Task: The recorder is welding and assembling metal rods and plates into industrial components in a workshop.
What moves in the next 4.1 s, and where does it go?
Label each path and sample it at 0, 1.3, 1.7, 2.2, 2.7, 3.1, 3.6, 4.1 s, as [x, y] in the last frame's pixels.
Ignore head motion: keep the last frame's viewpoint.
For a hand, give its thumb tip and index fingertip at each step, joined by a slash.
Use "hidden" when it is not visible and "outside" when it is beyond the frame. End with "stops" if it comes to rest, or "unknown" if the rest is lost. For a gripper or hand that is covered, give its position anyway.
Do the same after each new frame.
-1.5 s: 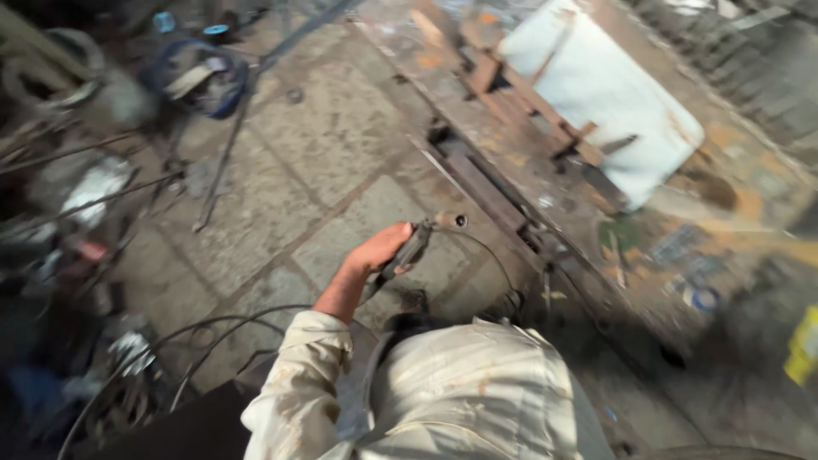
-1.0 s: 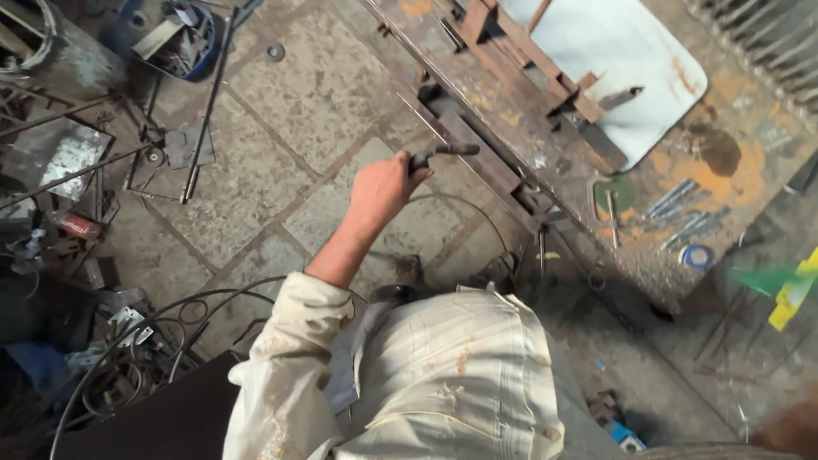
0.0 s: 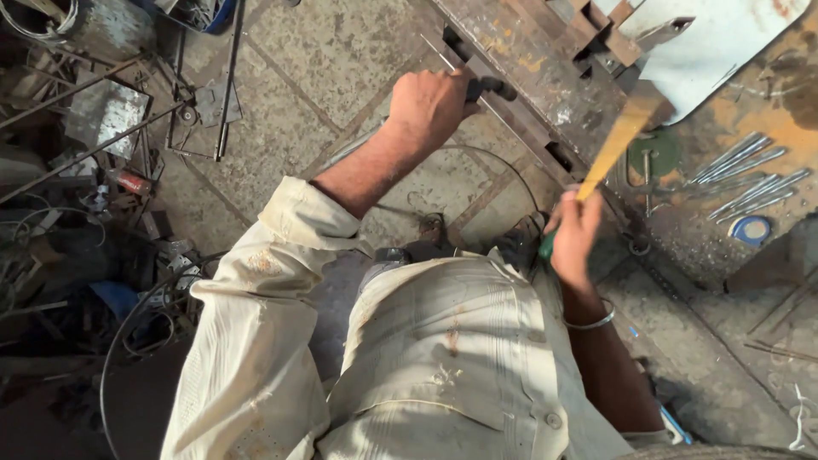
MIG welding torch with black cable: [470, 88] [465, 187] [471, 173] [540, 144] [798, 395] [623, 400] [507, 304] [566, 268]
long yellow screwdriver with green handle: [601, 166] [641, 192] [693, 231] [686, 225] stops
left hand: [479, 107]/[455, 90] [461, 167]/[460, 200] [465, 185]/[462, 174] [539, 164]/[538, 172] [755, 263]/[803, 198] [565, 45]/outside [561, 80]/[615, 29] [618, 11]/outside
right hand: [554, 197]/[556, 194] [631, 230]/[623, 219] [693, 221]/[697, 220] [668, 192]/[666, 182] outside outside/[632, 409] [512, 313]/[496, 292] [562, 271]/[548, 255]

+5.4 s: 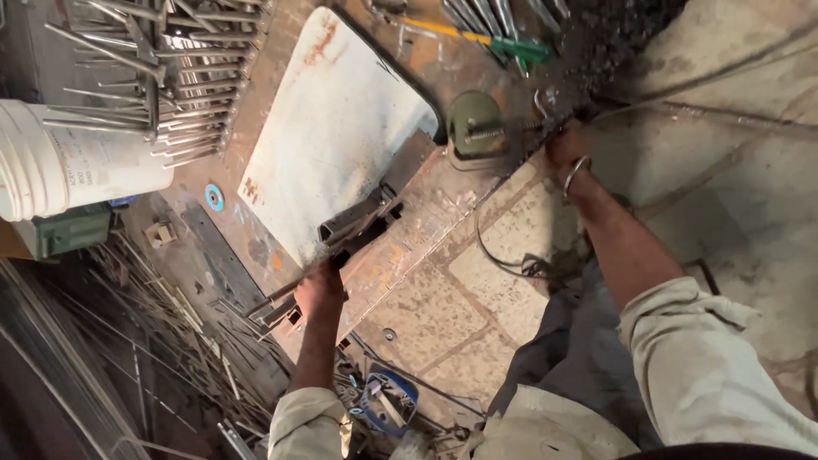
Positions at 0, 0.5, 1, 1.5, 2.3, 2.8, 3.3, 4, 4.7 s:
MIG welding torch with black cable: [557, 128] [573, 137] [585, 197] [534, 193] [424, 61] [274, 7] [342, 77] [383, 119] [372, 126]
left hand: [334, 263]/[331, 264] [344, 259]/[341, 260] [351, 260]/[350, 258] [487, 325]/[458, 300] [402, 269]/[372, 269] [534, 222]/[526, 220] [419, 220]/[404, 229] [410, 186]/[392, 199] [409, 185]/[387, 196]
right hand: [553, 130]/[559, 131] [568, 135]/[567, 143] [588, 199]/[588, 208] [520, 209]/[522, 215] [436, 59]/[426, 93] outside/[292, 40] outside [377, 120]/[402, 92] [367, 129]/[388, 95]

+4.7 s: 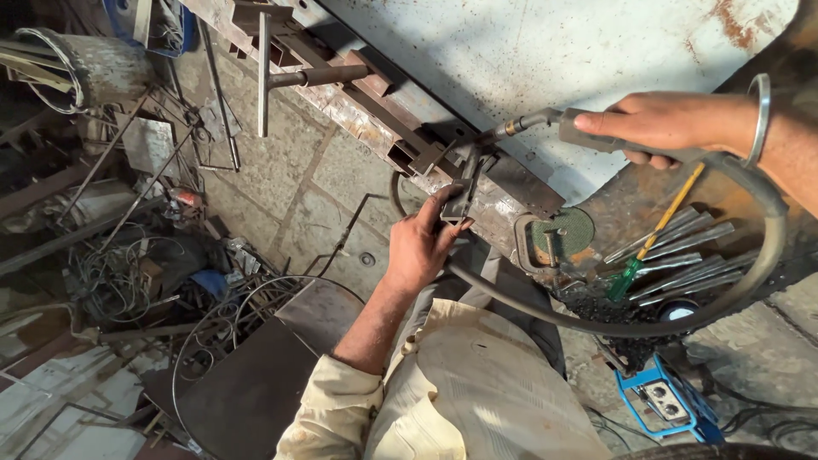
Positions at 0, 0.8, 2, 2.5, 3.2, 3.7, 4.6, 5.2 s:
MIG welding torch with black cable: [582, 128] [570, 112] [573, 111] [573, 105] [568, 112] [571, 116] [573, 126] [600, 123]
left hand: [469, 226]/[454, 186] [453, 221]/[444, 184] [448, 221]/[437, 182] [447, 213]/[434, 175] [445, 198]/[425, 163] [442, 192]/[424, 157] [444, 165]/[428, 130] [438, 177]/[411, 121]
right hand: [576, 128]/[629, 157] [566, 114]/[615, 144] [571, 110]/[618, 143] [571, 104]/[618, 137] [570, 113]/[608, 151] [577, 117]/[593, 146] [577, 132]/[597, 163] [604, 125]/[610, 170]

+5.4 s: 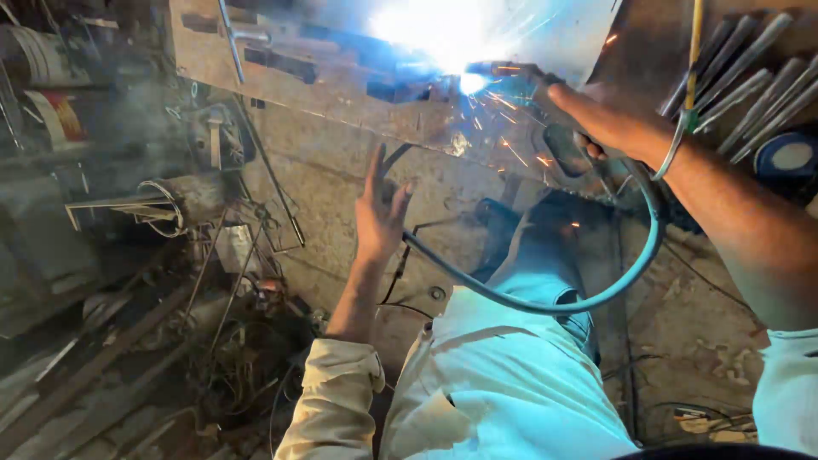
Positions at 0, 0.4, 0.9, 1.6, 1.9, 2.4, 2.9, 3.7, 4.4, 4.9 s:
MIG welding torch with black cable: [552, 95] [573, 109] [585, 121] [593, 125] [597, 122] [599, 123] [600, 123] [601, 125] [743, 239] outside
left hand: [410, 186]/[378, 147] [414, 193]/[387, 157] [417, 194]/[397, 154] [416, 198]/[399, 159] [417, 199]/[398, 161] [415, 199]/[397, 161] [416, 199]/[397, 161] [416, 199]/[397, 161] [383, 189]/[380, 174] [442, 184]/[445, 164]
right hand: [556, 93]/[570, 134] [577, 106]/[583, 144] [590, 116]/[590, 153] [597, 119]/[591, 159] [603, 118]/[593, 155] [601, 120]/[596, 158] [605, 121]/[598, 163] [609, 121]/[596, 155] unknown

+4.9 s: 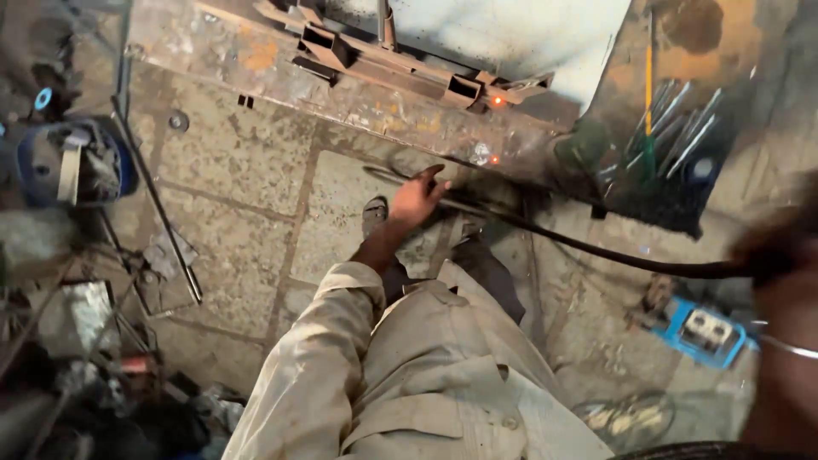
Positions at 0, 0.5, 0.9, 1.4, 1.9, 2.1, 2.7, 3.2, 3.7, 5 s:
MIG welding torch with black cable: [782, 249] [489, 164] [480, 140] [479, 135] [480, 133] [479, 135] [481, 135] [485, 138] stops
left hand: [447, 186]/[438, 166] [444, 160]/[440, 125] [456, 151]/[450, 111] [464, 142]/[453, 115] [466, 141]/[452, 111] [465, 140]/[452, 110] [465, 148]/[456, 110] [470, 144]/[456, 107] [472, 145]/[458, 105] [473, 146]/[469, 119]
right hand: [794, 252]/[771, 262] [485, 202]/[512, 184] [468, 164]/[496, 156] [464, 146]/[490, 150] [464, 147]/[501, 155] [465, 146]/[493, 157] [465, 151]/[493, 155] [472, 151]/[504, 159] [471, 152]/[495, 162] [474, 153]/[507, 161]

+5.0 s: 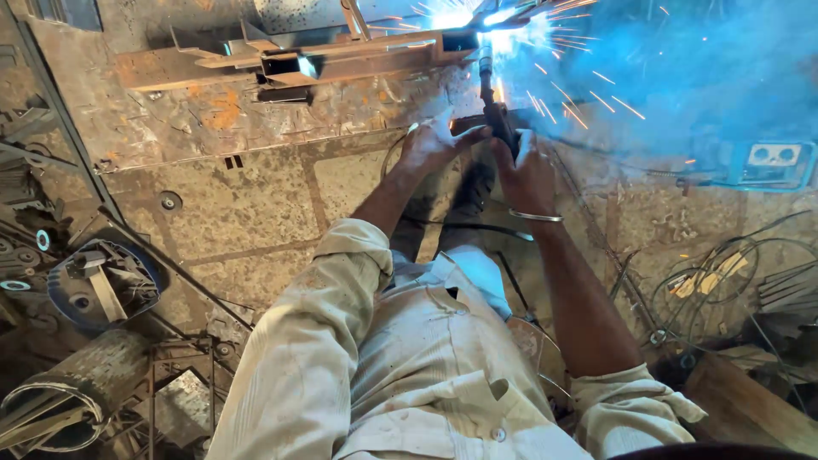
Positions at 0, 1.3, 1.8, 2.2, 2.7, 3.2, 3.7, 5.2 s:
MIG welding torch with black cable: [497, 120] [493, 111] [813, 133] outside outside [159, 37] [152, 44] [152, 44]
left hand: [488, 134]/[460, 113] [479, 133]/[445, 110] [407, 187]/[392, 175] [369, 209]/[361, 191] [141, 256]/[158, 250] [98, 195]/[113, 189] [143, 162]/[161, 157] [241, 152]/[231, 146]
right hand: [493, 140]/[524, 131] [490, 134]/[514, 131] outside/[759, 152] outside outside [168, 57]/[163, 19] [328, 180]/[345, 173] [464, 22]/[467, 29]

